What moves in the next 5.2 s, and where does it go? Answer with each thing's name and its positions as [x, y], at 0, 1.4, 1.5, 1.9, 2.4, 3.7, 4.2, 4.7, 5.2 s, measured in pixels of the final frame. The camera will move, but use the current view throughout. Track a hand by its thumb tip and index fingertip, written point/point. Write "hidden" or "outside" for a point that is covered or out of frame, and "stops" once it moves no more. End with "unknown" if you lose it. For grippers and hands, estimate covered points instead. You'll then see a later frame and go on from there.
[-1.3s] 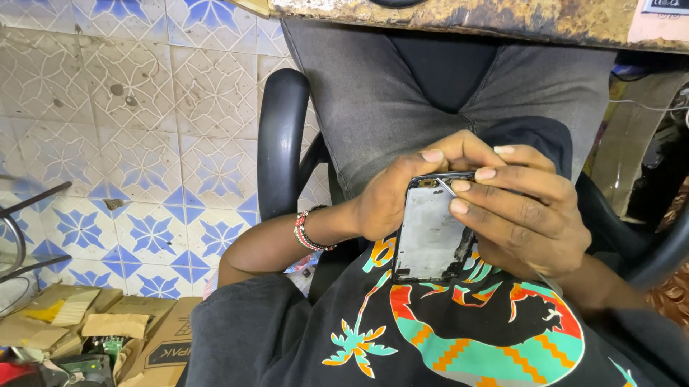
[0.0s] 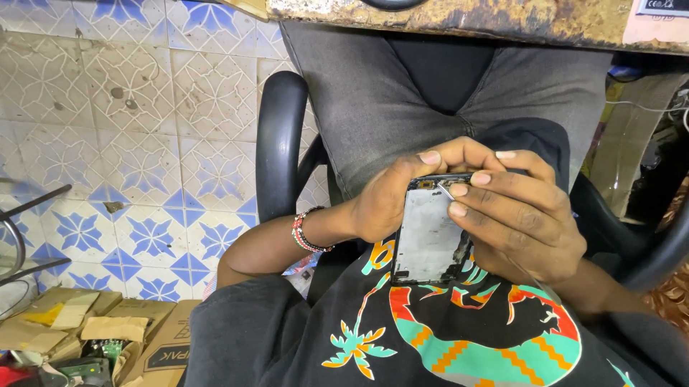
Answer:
metal tweezers: [490, 233] [494, 239] [495, 239] [496, 239] [493, 239] [512, 240] [520, 239] [523, 232] [516, 230]
left hand: [439, 155]/[498, 181] [436, 151]/[493, 164] [434, 149]/[495, 164] [431, 147]/[491, 164] [431, 146]/[490, 164] [435, 151]/[495, 170] stops
right hand: [471, 210]/[461, 207] [452, 210]/[477, 216] [451, 207]/[473, 213] [445, 199]/[470, 211] [443, 197]/[472, 209] [459, 205]/[467, 209] [463, 205]/[483, 206] [452, 195]/[473, 206] [444, 191]/[467, 206]

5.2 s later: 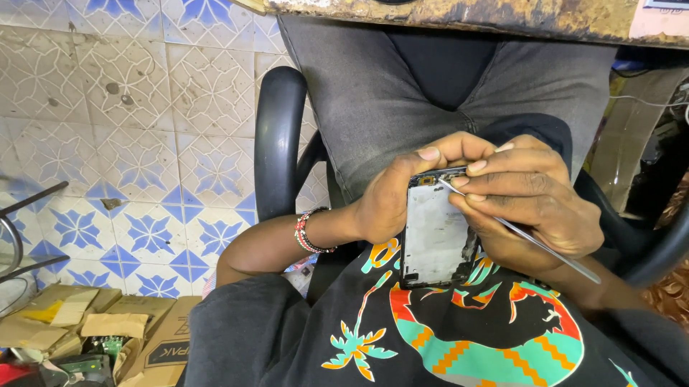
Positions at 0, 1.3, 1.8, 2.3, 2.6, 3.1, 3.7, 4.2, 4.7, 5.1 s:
metal tweezers: [519, 231] [501, 241] [514, 240] [511, 247] [498, 242] [524, 240] [543, 241] [530, 231] [535, 215] [543, 193]
right hand: [445, 191]/[468, 206] [441, 191]/[457, 200] [470, 191]/[489, 198] [452, 202]/[470, 206] [458, 205]/[457, 203] [471, 192]/[487, 200] [458, 217]/[482, 212] [473, 216]/[487, 199] [472, 215]/[488, 193] [497, 205]/[500, 190]

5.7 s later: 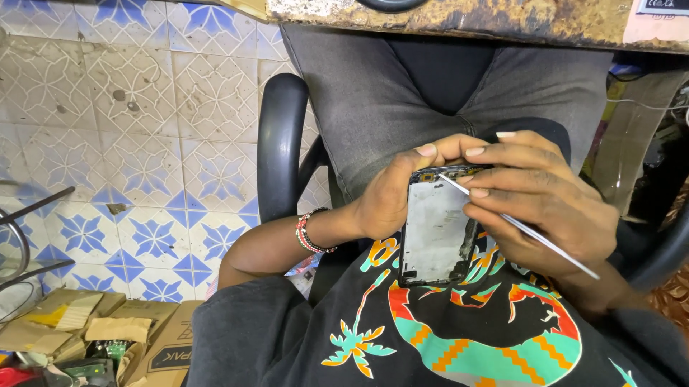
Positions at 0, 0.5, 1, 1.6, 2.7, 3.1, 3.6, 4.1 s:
metal tweezers: [519, 225] [489, 229] [492, 231] [504, 234] [489, 164] [521, 154] [598, 159] [598, 156]
left hand: [430, 145]/[491, 165] [429, 144]/[495, 161] [433, 143]/[500, 162] [434, 145]/[498, 165] [435, 144]/[482, 172] [430, 142]/[489, 154] [434, 149]/[508, 176] [434, 144]/[505, 173]
right hand: [461, 208]/[472, 201] [455, 208]/[462, 203] [465, 216]/[469, 207] [460, 211]/[477, 202] [455, 181]/[459, 163] [488, 176]/[486, 171] [571, 158]/[549, 158] [526, 140]/[544, 137]

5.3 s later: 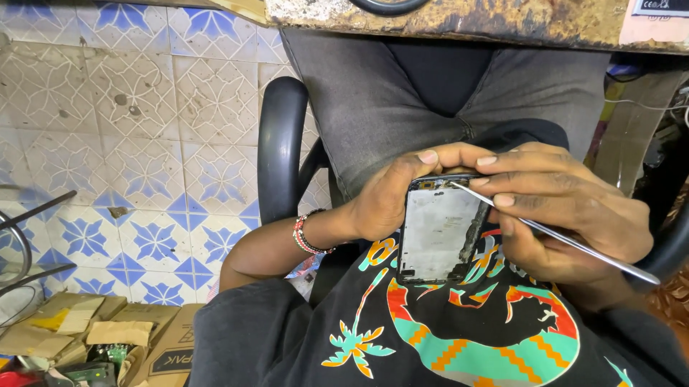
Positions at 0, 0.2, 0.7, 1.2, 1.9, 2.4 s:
metal tweezers: [552, 232] [551, 228] [548, 209] [558, 211] [551, 202] [564, 192]
right hand: [494, 217]/[497, 201] [492, 215]/[497, 201] [489, 203]/[496, 194] [505, 201]/[504, 192] [495, 193]/[494, 188] [513, 193]/[505, 182]

